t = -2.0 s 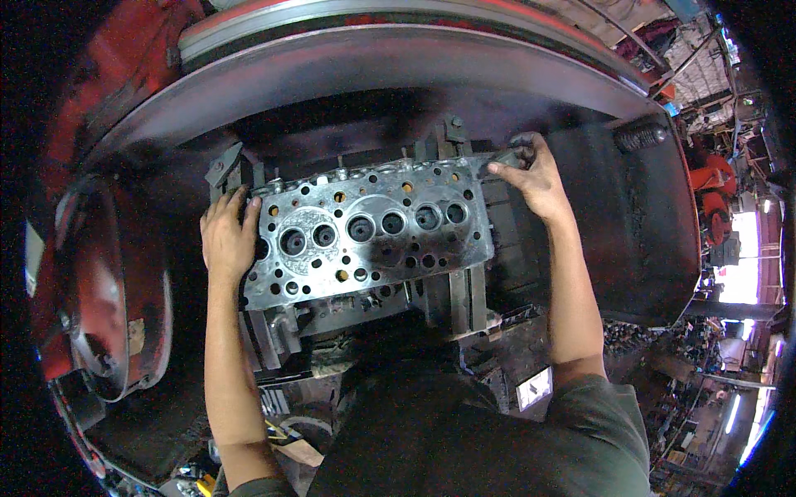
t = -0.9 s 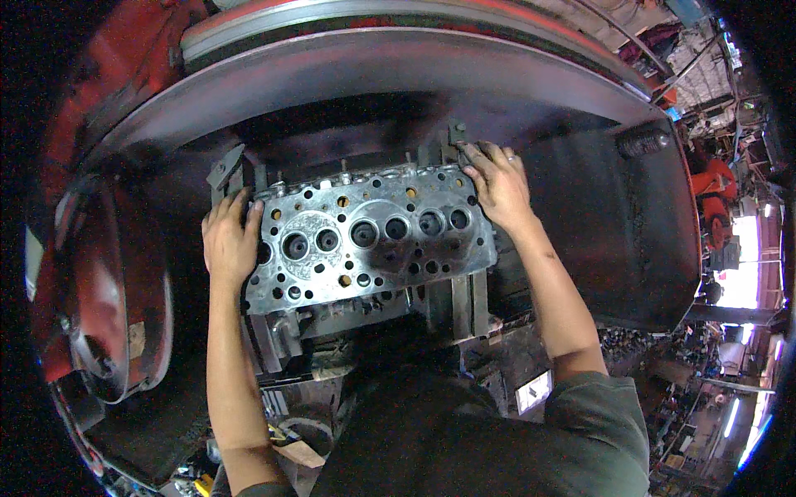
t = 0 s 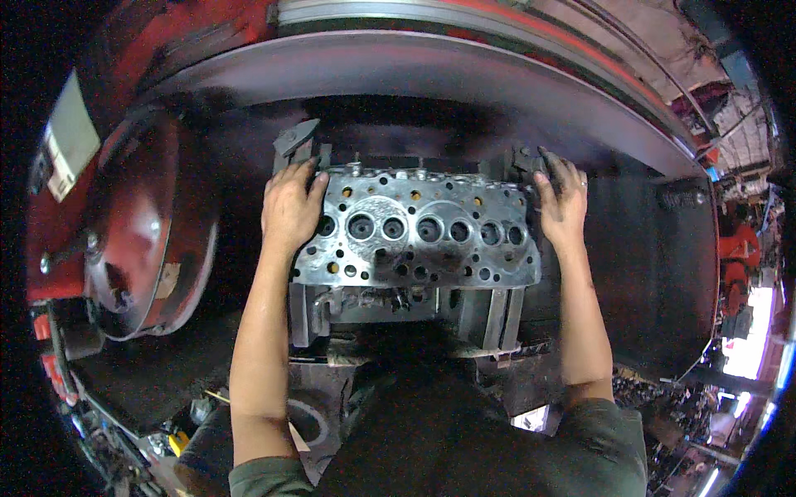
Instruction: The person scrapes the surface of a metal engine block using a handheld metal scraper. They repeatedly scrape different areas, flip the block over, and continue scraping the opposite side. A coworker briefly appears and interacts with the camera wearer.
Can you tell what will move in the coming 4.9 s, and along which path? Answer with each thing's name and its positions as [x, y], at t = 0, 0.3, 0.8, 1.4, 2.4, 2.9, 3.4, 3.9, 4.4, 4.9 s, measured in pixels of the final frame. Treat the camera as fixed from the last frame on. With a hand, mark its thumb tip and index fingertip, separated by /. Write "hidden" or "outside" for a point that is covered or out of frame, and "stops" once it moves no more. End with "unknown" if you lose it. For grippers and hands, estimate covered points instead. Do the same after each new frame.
small dark metal scraper: [539, 165] [431, 153] [362, 149] [355, 155] [441, 127] [430, 151] [509, 143] [527, 212] [534, 249] [507, 273]
left hand: [321, 176]/[309, 160] [306, 180]/[308, 166] [282, 179]/[287, 157] [277, 175]/[281, 156] [281, 174]/[287, 153] [282, 175]/[285, 157] [284, 174]/[286, 159] [254, 165]/[248, 155] [216, 188]/[202, 185] [214, 285]/[193, 280]
right hand: [535, 174]/[542, 152] [438, 163]/[433, 131] [362, 167]/[357, 139] [355, 164]/[353, 137] [435, 139]/[441, 112] [425, 162]/[432, 136] [499, 151]/[510, 129] [451, 172]/[465, 147] [535, 250]/[541, 243] [502, 278]/[509, 268]

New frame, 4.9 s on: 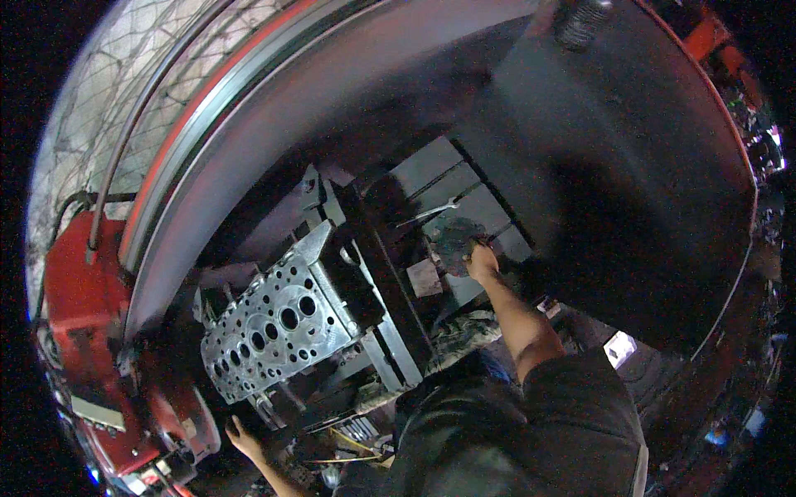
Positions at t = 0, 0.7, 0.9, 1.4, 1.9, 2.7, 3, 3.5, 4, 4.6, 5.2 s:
metal engine cylinder head: [276, 323] [276, 323] [276, 323] [276, 323] [276, 323] [275, 316] [278, 320] [278, 312] [279, 311] stops
left hand: [233, 416]/[226, 417] [264, 445]/[260, 449] [253, 436]/[255, 438] [92, 315]/[78, 282] [96, 379]/[88, 363] [229, 368]/[233, 359] [227, 371]/[232, 361] [225, 371]/[232, 361] [224, 370]/[229, 360] [222, 367]/[231, 358] [219, 361]/[227, 352]
right hand: [467, 260]/[471, 244] [418, 254]/[419, 239] [416, 230]/[423, 216] [437, 171]/[441, 155] [383, 179]/[383, 160] [345, 205]/[360, 167] [343, 210]/[352, 179] [338, 214]/[344, 184] [336, 212]/[346, 178] [331, 212]/[338, 183] [332, 233]/[353, 201]

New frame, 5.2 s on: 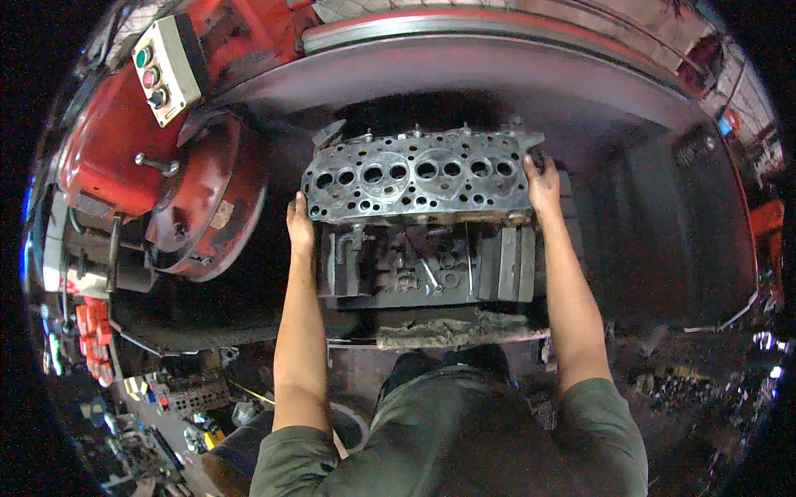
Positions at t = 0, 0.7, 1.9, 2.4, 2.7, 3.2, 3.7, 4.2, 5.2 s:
crumpled brass shim: hidden hidden [451, 204] [452, 188] [452, 188] [452, 188] [452, 188] [452, 188] [382, 189]
small folded brass shim: hidden hidden hidden hidden hidden hidden [395, 301] [382, 194] [389, 198]
left hand: [300, 189]/[303, 193] [342, 261]/[306, 233] [332, 259]/[300, 229] [333, 260]/[300, 229] [335, 257]/[301, 230] [335, 258]/[300, 230] [334, 259]/[301, 230] [342, 260]/[306, 235] [372, 214]/[364, 196]
right hand: [524, 155]/[536, 151] [445, 232]/[452, 222] [445, 216]/[460, 194] [473, 182]/[489, 166] [403, 251]/[410, 239] [405, 218]/[413, 208] [387, 301]/[394, 295] [371, 202]/[378, 184] [398, 198]/[408, 181]

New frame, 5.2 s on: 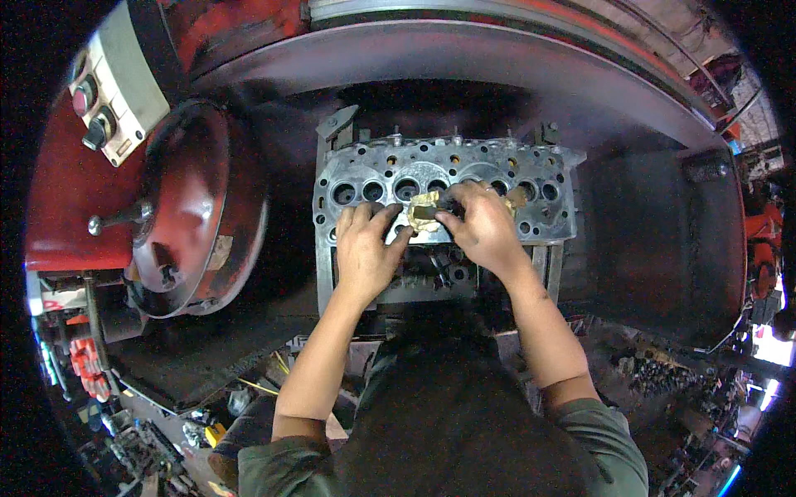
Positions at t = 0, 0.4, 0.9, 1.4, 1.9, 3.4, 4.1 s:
crumpled brass shim: [422, 205] [425, 211] [425, 220] [459, 227] stops
small folded brass shim: [425, 212] [455, 221] [478, 215] [500, 210] [505, 219] stops
square brass shim: hidden hidden [424, 205] [430, 204] [437, 217] stops
left hand: [406, 230]/[394, 208] [412, 228]/[401, 204] [409, 227]/[397, 205] [430, 236]/[424, 220] [424, 244]/[418, 230] [408, 248]/[399, 234] [419, 242]/[407, 227]
right hand: [440, 216]/[449, 195] [467, 216]/[470, 204] [449, 215]/[457, 193] [503, 223]/[518, 205] [549, 216]/[556, 211] [563, 211]/[565, 202] [531, 211]/[545, 193]

